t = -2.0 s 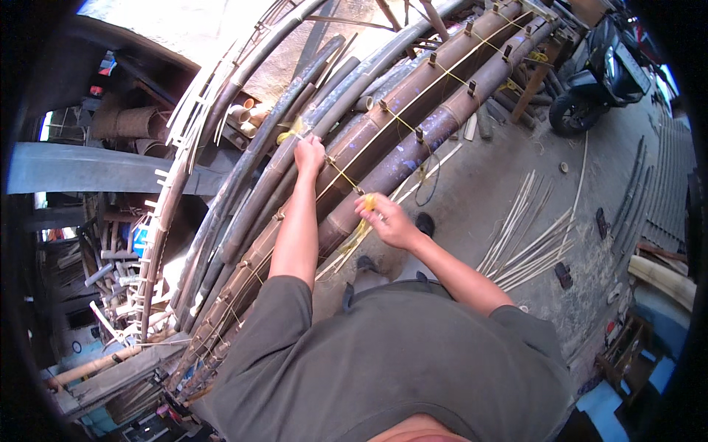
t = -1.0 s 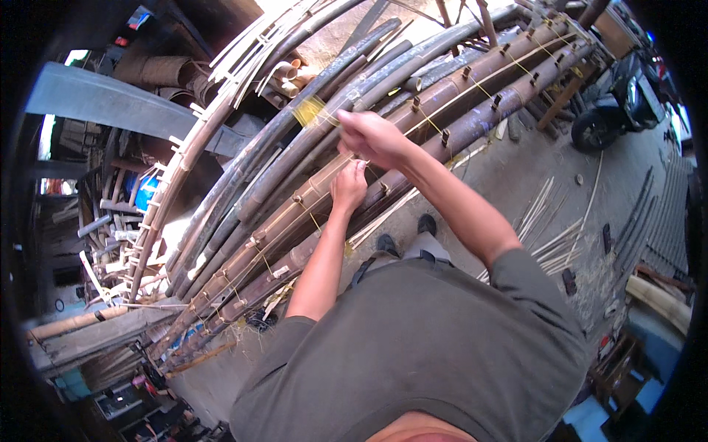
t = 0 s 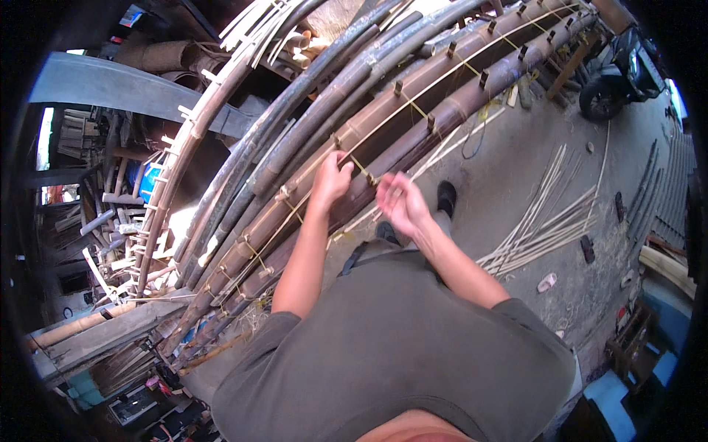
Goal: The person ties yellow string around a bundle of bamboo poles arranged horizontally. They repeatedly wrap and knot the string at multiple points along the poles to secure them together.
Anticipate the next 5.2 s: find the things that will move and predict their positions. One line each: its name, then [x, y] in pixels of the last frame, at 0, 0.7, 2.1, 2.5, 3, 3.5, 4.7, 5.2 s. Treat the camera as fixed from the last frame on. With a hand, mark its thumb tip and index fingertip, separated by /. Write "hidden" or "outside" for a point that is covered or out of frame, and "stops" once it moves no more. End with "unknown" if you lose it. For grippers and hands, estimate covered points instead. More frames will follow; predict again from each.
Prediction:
yellow string bundle: hidden [306, 154] hidden [267, 179] [267, 179] [267, 179] hidden hidden
yellow string bundle: hidden [374, 230] hidden [236, 231] [299, 275] [293, 276] hidden hidden
yellow string bundle: hidden hidden hidden hidden hidden hidden [237, 279] [254, 221]
left hand: [349, 162]/[343, 157] [344, 151]/[343, 152] [297, 205]/[299, 203] [298, 201]/[301, 200] [283, 201]/[290, 199] [262, 177]/[266, 174] [269, 258]/[271, 251] [267, 246]/[271, 242]
right hand: [394, 179]/[387, 182] [369, 217]/[387, 216] [264, 198]/[277, 187] [260, 195]/[276, 187] [306, 275]/[322, 274] [320, 274]/[315, 264] [218, 282]/[233, 283] [280, 317]/[297, 315]

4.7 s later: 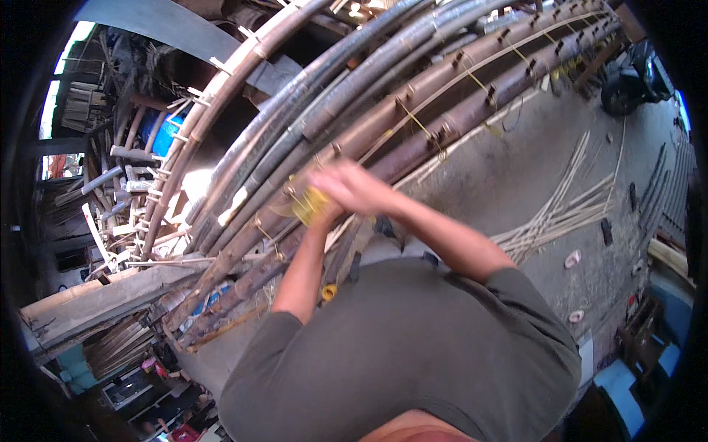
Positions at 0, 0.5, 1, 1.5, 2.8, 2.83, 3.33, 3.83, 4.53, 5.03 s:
yellow string bundle: hidden hidden hidden hidden hidden hidden hidden [222, 216] [270, 228] [265, 212]
yellow string bundle: [310, 204] [340, 136] [342, 122] [343, 173] hidden hidden hidden hidden hidden hidden
yellow string bundle: hidden [390, 257] [390, 225] hidden hidden hidden hidden hidden hidden hidden
yellow string bundle: hidden hidden hidden hidden [320, 277] [324, 270] [305, 260] [341, 241] [341, 241] hidden
left hand: [352, 182]/[352, 176] [355, 166]/[355, 164] [326, 109]/[328, 112] [318, 211]/[314, 202] [314, 203]/[317, 203] [311, 204]/[315, 203] [274, 159]/[278, 160] [282, 241]/[282, 232] [257, 213]/[267, 215] [260, 194]/[261, 195]
right hand: [315, 184]/[325, 194] [376, 248]/[395, 246] [398, 220]/[395, 233] [344, 207]/[331, 215] [321, 270]/[338, 268] [321, 267]/[337, 266] [327, 262]/[328, 255] [242, 241]/[246, 243] [287, 277]/[299, 278] [276, 266]/[279, 259]

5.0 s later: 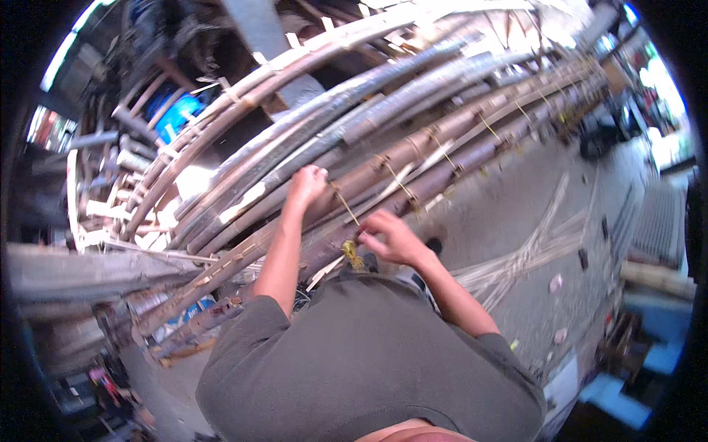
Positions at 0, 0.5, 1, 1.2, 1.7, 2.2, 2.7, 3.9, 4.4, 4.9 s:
yellow string bundle: hidden hidden [429, 89] [621, 81] [436, 244] [441, 242] [472, 249] [472, 219] [467, 222] [404, 197]
yellow string bundle: [341, 185] [328, 175] [328, 175] [328, 175] [328, 175] [328, 175] hidden hidden hidden hidden
yellow string bundle: [352, 254] hidden hidden hidden hidden hidden [406, 247] stops
left hand: [325, 171]/[320, 175] [296, 231]/[294, 222] [310, 213]/[313, 202] [331, 202]/[337, 191] [432, 235]/[438, 238] [462, 242]/[466, 244] [507, 252]/[506, 260] [506, 223]/[507, 229] [497, 213]/[499, 216] [437, 177]/[443, 182]
right hand: [365, 237]/[367, 230] [372, 154]/[380, 147] [464, 18]/[451, 25] [614, 64]/[601, 60] [456, 243]/[461, 237] [478, 259]/[484, 253] [513, 268]/[514, 262] [512, 251]/[506, 259] [510, 246]/[503, 250] [498, 271]/[497, 280]

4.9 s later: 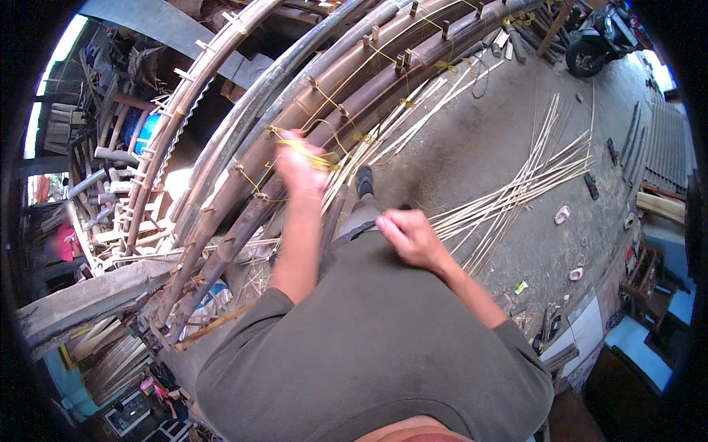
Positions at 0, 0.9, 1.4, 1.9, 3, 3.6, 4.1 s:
yellow string bundle: [310, 155] [169, 85] [263, 113] stops
left hand: [294, 133]/[306, 134] [174, 99]/[154, 101] [402, 231]/[406, 214] [387, 232]/[387, 228] [365, 198]/[366, 201] [337, 192]/[340, 190] [338, 182]/[339, 190]
right hand: [382, 218]/[393, 228] [425, 204]/[417, 202] [411, 224]/[410, 219] [391, 231]/[390, 230] [370, 204]/[372, 197] [342, 195]/[345, 194] [340, 187]/[342, 184]

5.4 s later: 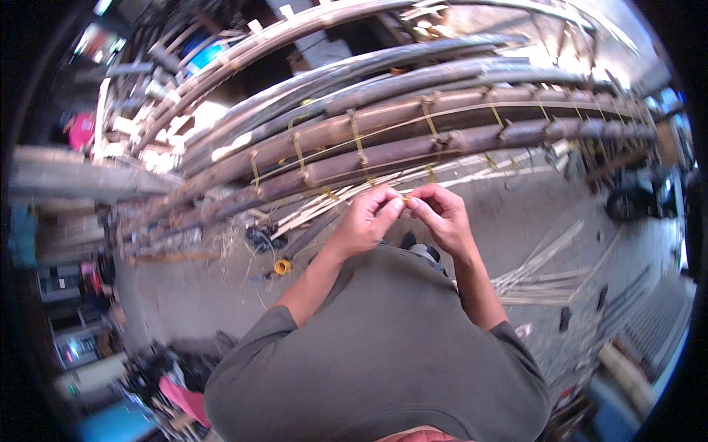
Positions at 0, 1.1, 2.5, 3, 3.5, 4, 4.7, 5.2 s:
yellow string bundle: [306, 104] [306, 104] [392, 219] [386, 220] [394, 206] [342, 219] [335, 228] [311, 199]
left hand: [398, 205]/[401, 210] [309, 196]/[317, 195] [322, 203]/[339, 185] [273, 206]/[312, 203] [271, 222]/[277, 230] [318, 197]/[342, 218] [307, 214]/[328, 208] [286, 189]/[300, 164]
right hand: [412, 205]/[411, 198] [303, 150]/[303, 115] [359, 233]/[365, 248] [376, 208]/[376, 213] [528, 141]/[525, 144] [351, 205]/[352, 213] [360, 180]/[360, 193] [356, 224]/[356, 232]

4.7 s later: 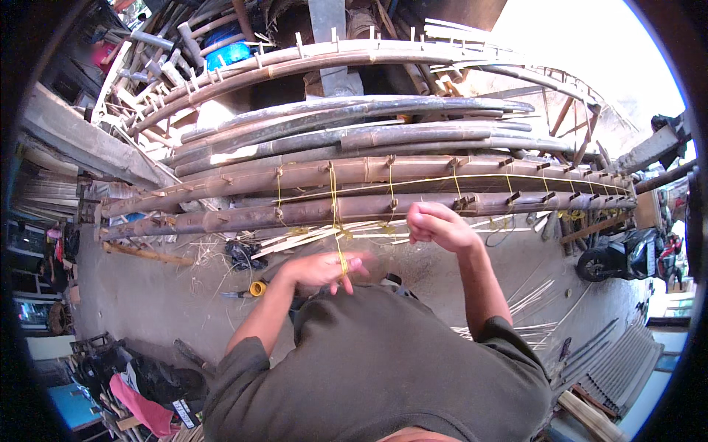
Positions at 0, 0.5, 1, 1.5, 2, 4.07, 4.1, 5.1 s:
yellow string bundle: [343, 263] [329, 233] [330, 251] [332, 261] [333, 248] [317, 209] [317, 207] [332, 216]
left hand: [352, 251]/[367, 247] [339, 222]/[347, 198] [334, 220]/[367, 216] [340, 234]/[363, 272] [328, 248]/[340, 253] [328, 219]/[336, 218] [327, 217]/[337, 216] [350, 239]/[344, 249]
right hand: [407, 227]/[402, 239] [390, 267]/[387, 274] [405, 221]/[405, 231] [356, 247]/[358, 250] [344, 223]/[344, 230] [317, 254]/[303, 223] [322, 242]/[313, 212] [355, 193]/[347, 219]

